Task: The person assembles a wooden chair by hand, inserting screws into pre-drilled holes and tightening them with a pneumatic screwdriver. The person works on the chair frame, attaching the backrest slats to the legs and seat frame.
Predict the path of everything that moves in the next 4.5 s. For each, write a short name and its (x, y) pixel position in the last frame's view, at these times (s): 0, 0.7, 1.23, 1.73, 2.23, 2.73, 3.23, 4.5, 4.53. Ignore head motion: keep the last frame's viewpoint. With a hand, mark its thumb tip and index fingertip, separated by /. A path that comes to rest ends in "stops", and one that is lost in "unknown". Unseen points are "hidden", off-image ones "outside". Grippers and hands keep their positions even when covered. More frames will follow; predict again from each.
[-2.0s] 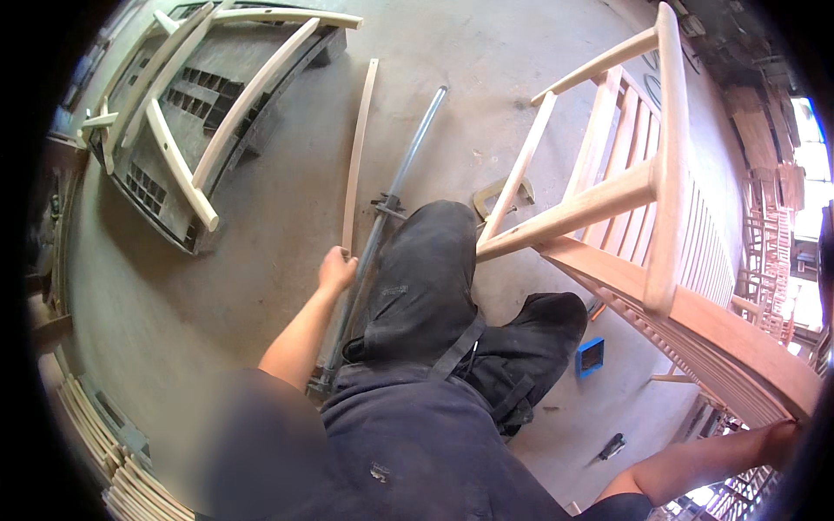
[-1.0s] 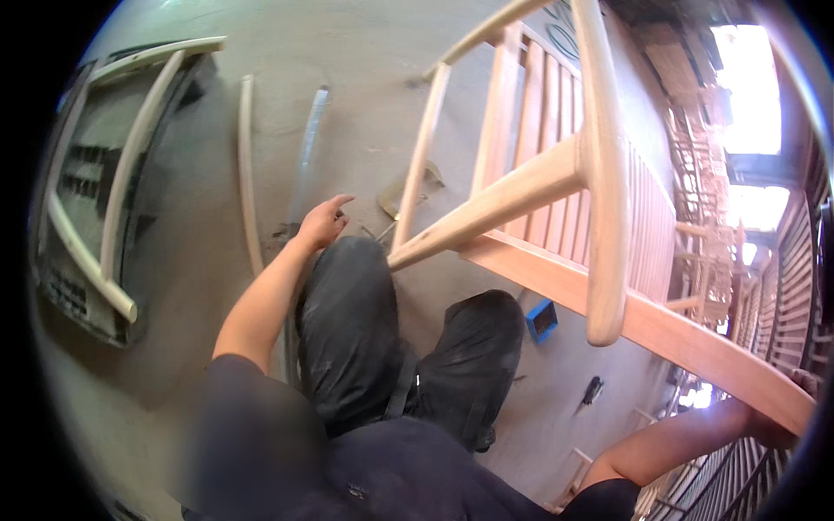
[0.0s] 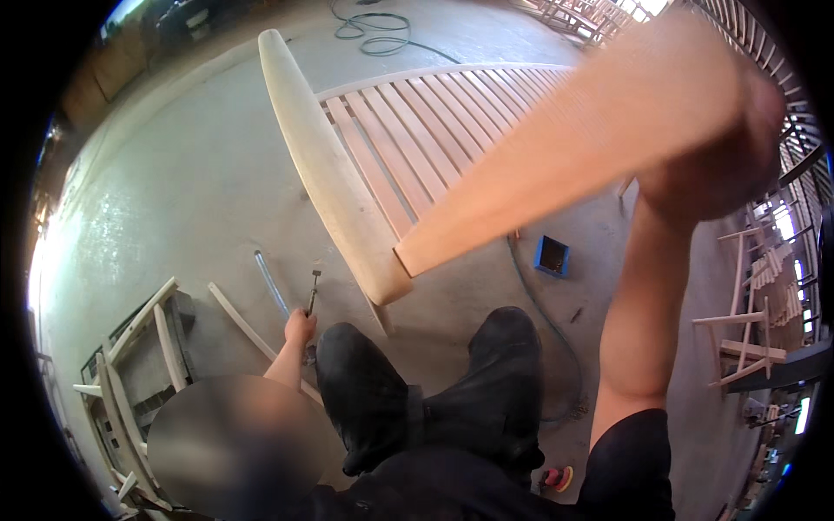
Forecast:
yellow metal C-clamp: (314, 292) (297, 323) stops
thin metal screwdriver bit: (576, 314) (576, 314) (576, 314) (576, 314) (561, 303) (486, 280) (412, 228) (440, 210) (440, 210)
left hand: (313, 316)/(307, 316) (395, 290)/(363, 235) (360, 273)/(325, 244) unknown
right hand: (686, 57)/(695, 36) (535, 50)/(534, 29) (389, 132)/(368, 109) (578, 295)/(578, 292) (553, 304)/(559, 309) (514, 282)/(507, 274) (438, 229)/(425, 217) (419, 208)/(395, 202) (418, 209)/(394, 205)

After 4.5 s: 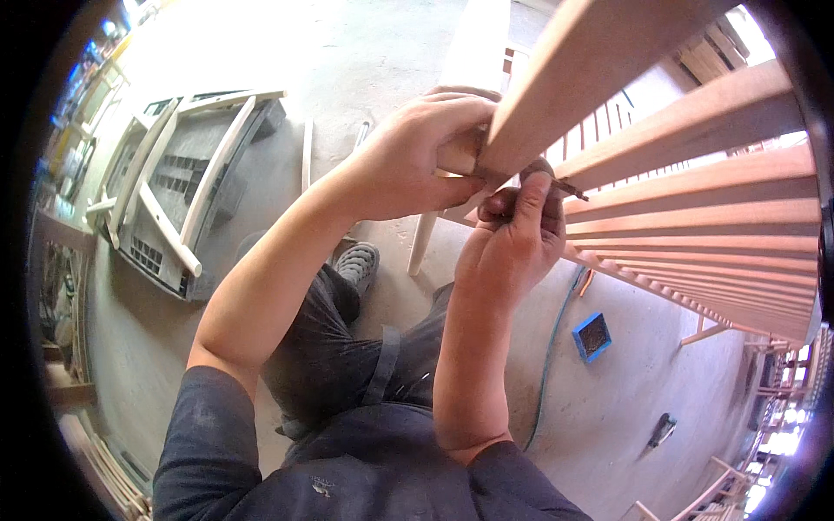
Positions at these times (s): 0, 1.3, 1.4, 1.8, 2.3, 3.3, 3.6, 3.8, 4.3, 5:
thin metal screwdriver bit: (564, 186) (563, 187) (562, 186) (556, 180) (551, 185) (554, 181) (540, 174) (539, 176) (554, 180) (552, 178)
left hand: (492, 186)/(507, 125) (486, 191)/(509, 118) (485, 187)/(501, 110) (485, 218)/(492, 208) (515, 181)/(520, 190) (483, 180)/(528, 158) (493, 162)/(521, 132) (494, 226)/(484, 203) (542, 174)/(552, 170) (547, 163)/(548, 183)
right hand: (546, 174)/(528, 159) (541, 165)/(529, 162) (542, 163)/(529, 160) (543, 163)/(526, 163) (551, 171)/(530, 163) (523, 167)/(562, 191) (562, 192)/(572, 187) (573, 196)/(567, 188) stops

